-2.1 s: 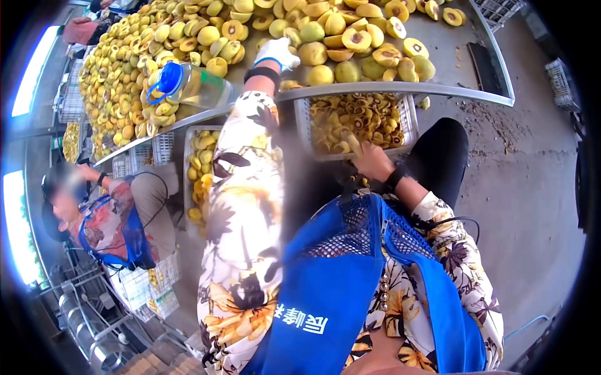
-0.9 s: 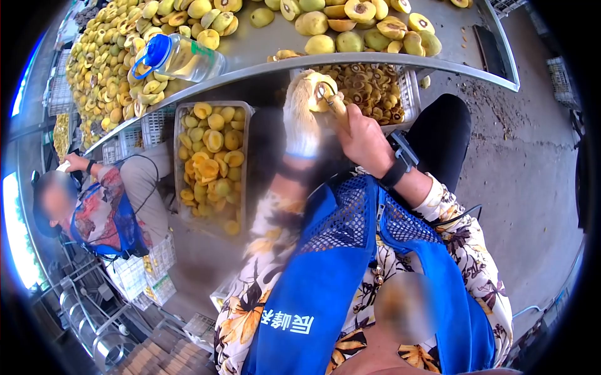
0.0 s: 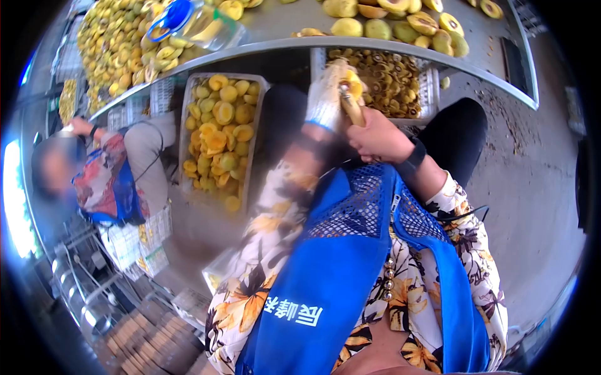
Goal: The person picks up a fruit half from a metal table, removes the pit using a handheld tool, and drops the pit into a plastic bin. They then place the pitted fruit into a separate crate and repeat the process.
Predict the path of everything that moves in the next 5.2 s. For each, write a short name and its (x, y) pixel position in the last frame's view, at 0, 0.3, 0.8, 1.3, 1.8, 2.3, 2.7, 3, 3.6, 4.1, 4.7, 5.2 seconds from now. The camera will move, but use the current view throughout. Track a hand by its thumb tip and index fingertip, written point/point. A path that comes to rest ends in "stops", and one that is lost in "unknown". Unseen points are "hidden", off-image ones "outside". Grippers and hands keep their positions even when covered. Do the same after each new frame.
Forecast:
wooden-handled pitting tool: (350, 105) (347, 104) (358, 103) (385, 92) (368, 78) (366, 91) (375, 96) (366, 102) (368, 104) (367, 115) stops
yellow peach half: (343, 6) (343, 6) (343, 6) (340, 29) (336, 62) (353, 72) (362, 73) (356, 78) (352, 84) (354, 96) (361, 92) (365, 89)
left hand: (345, 69)/(350, 71) (330, 61)/(337, 72) (235, 68)/(222, 64) (353, 6)/outside (304, 39)/(342, 49) (326, 45)/(357, 54) (338, 49)/(362, 60) (347, 64)/(355, 58) (325, 60)/(357, 69) (340, 52)/(368, 82) (356, 60)/(367, 75) (361, 58)/(371, 74)
right hand: (350, 133)/(349, 128) (345, 129)/(340, 126) (353, 119)/(358, 122) (379, 109)/(383, 110) (363, 95)/(375, 85) (372, 114)/(381, 108) (371, 117)/(375, 110) (360, 124)/(363, 126) (365, 126)/(367, 127) (368, 133)/(374, 124) (362, 125)/(363, 127) (359, 141)/(356, 136)

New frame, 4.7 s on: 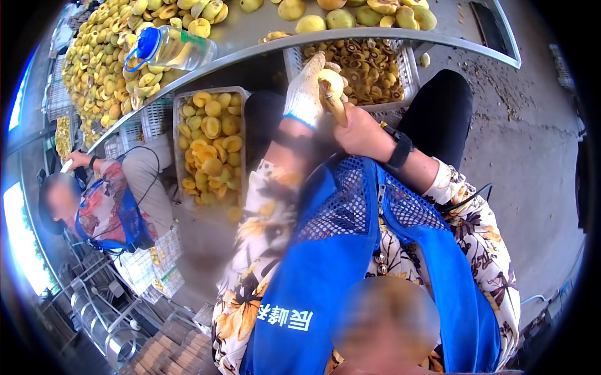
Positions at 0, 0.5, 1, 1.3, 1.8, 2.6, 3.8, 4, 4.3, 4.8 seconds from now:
wooden-handled pitting tool: (334, 104) (334, 106) (348, 96) (346, 98) (346, 67) (336, 88) (353, 79) (342, 89) (362, 84) (324, 67)
yellow peach half: (330, 84) (332, 80) (199, 114) hidden hidden hidden hidden hidden hidden hidden
yellow peach half: (291, 8) (291, 8) (291, 8) (294, 3) (283, 24) (322, 70) (201, 126) hidden hidden hidden
yellow peach half: (311, 25) (311, 25) (311, 25) (311, 25) (311, 25) (311, 25) (311, 25) (311, 25) (318, 19) (282, 51)
left hand: (317, 54)/(332, 66) (320, 51)/(335, 64) (211, 100)/(203, 102) (300, 7)/outside (258, 8)/(283, 11) (309, 42)/(333, 54) (207, 110)/(202, 114) (241, 56)/(228, 54) (326, 21)/(313, 12) (249, 36)/(287, 37)
right hand: (334, 116)/(336, 118) (333, 133)/(330, 128) (342, 113)/(349, 113) (345, 115)/(351, 109) (345, 86)/(356, 82) (338, 108)/(342, 98) (342, 93)/(342, 95) (339, 106)/(341, 107) (357, 103)/(360, 104) (329, 84)/(340, 77)

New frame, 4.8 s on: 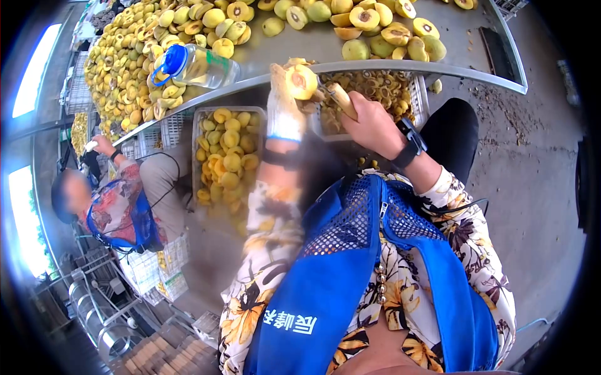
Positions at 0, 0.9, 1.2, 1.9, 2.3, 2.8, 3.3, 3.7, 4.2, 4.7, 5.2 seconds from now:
wooden-handled pitting tool: (339, 98) (338, 119) (340, 123) (356, 119) (363, 117) (373, 68) (341, 103) (340, 109) (337, 122) (340, 128) (375, 111)
yellow peach half: (301, 82) (330, 101) (336, 102) (233, 126) hidden hidden hidden hidden hidden hidden hidden
yellow peach half: hidden hidden hidden hidden hidden (343, 75) (317, 99) (330, 95) (330, 104) (336, 107) (292, 106)
left hand: (273, 65)/(306, 68) (311, 80)/(325, 85) (327, 81)/(335, 85) (228, 121)/(231, 122) (361, 34)/(348, 25) (346, 93)/(333, 49) (295, 84)/(317, 79) (305, 86)/(325, 81) (317, 90)/(326, 86) (321, 79)/(338, 92) (263, 95)/(284, 94)
right hand: (342, 114)/(353, 108) (337, 137)/(338, 135) (338, 146)/(339, 146) (351, 141)/(351, 139) (360, 135)/(364, 134) (363, 78)/(359, 74) (338, 117)/(351, 106) (343, 128)/(353, 120) (340, 139)/(340, 138) (343, 151)/(340, 149) (367, 126)/(370, 125)

